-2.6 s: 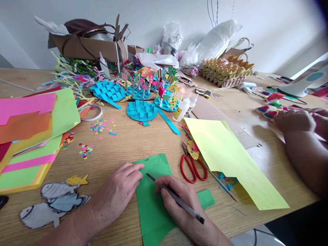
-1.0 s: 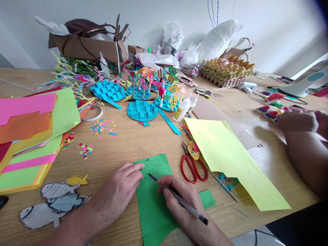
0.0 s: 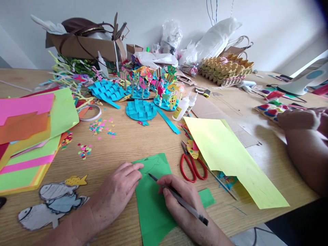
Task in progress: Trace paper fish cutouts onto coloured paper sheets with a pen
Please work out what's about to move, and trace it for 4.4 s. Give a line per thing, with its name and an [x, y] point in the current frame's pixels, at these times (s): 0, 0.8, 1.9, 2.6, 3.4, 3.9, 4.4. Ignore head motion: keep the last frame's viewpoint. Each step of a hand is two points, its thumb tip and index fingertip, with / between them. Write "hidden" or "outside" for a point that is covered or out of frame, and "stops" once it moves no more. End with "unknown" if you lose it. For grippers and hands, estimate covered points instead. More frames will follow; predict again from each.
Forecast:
black ballpoint pen: [178, 198] [177, 197] [171, 229] [178, 230] [167, 229] outside outside
left hand: [134, 175]/[141, 183] [134, 175]/[141, 183] [136, 175]/[142, 180] [128, 172]/[139, 176] [134, 167]/[134, 156] unknown
right hand: [166, 189]/[157, 189] [165, 189]/[156, 189] outside/[165, 241] outside/[167, 238] outside/[158, 236] outside [219, 221]/[213, 208]

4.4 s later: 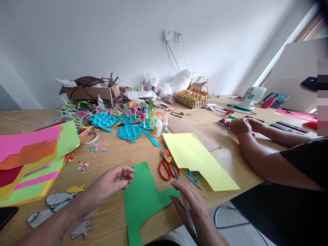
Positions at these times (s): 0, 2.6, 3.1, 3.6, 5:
black ballpoint pen: [186, 205] [172, 205] [166, 188] [171, 183] [176, 185]
large yellow paper sheet with notched corner: [196, 157] [106, 203] [107, 208] [115, 199] [116, 184]
right hand: [175, 194]/[171, 185] [168, 199]/[162, 194] [163, 187]/[158, 180] [164, 179]/[162, 178] [168, 173]/[164, 172]

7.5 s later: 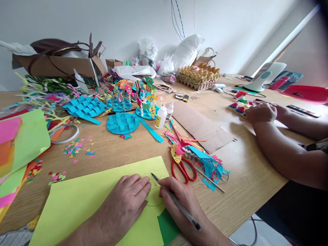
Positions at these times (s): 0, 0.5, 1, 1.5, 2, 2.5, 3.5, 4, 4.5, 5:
black ballpoint pen: [175, 200] [175, 200] [174, 200] [176, 199] [177, 200] [181, 188] [177, 192] stops
right hand: [163, 190]/[158, 191] [162, 189]/[156, 189] [162, 189]/[156, 189] [164, 188]/[158, 189] [165, 188]/[159, 189] [165, 179]/[160, 180] [161, 182]/[157, 184] stops

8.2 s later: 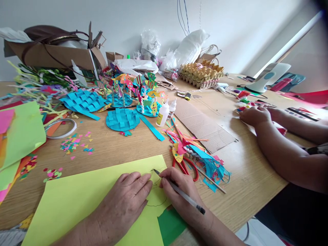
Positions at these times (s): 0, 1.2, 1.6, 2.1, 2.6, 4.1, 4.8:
black ballpoint pen: [179, 191] [179, 190] [180, 191] [180, 191] [180, 191] [185, 207] [185, 207]
left hand: [144, 191]/[153, 184] [144, 191]/[154, 184] [143, 191]/[153, 184] [143, 191]/[153, 184] [143, 191]/[153, 184] [140, 193]/[149, 190] [141, 193]/[149, 190]
right hand: [164, 179]/[159, 181] [164, 179]/[160, 180] [164, 180]/[160, 183] [164, 180]/[160, 181] [165, 179]/[160, 181] [165, 195]/[162, 198] [165, 195]/[162, 200]

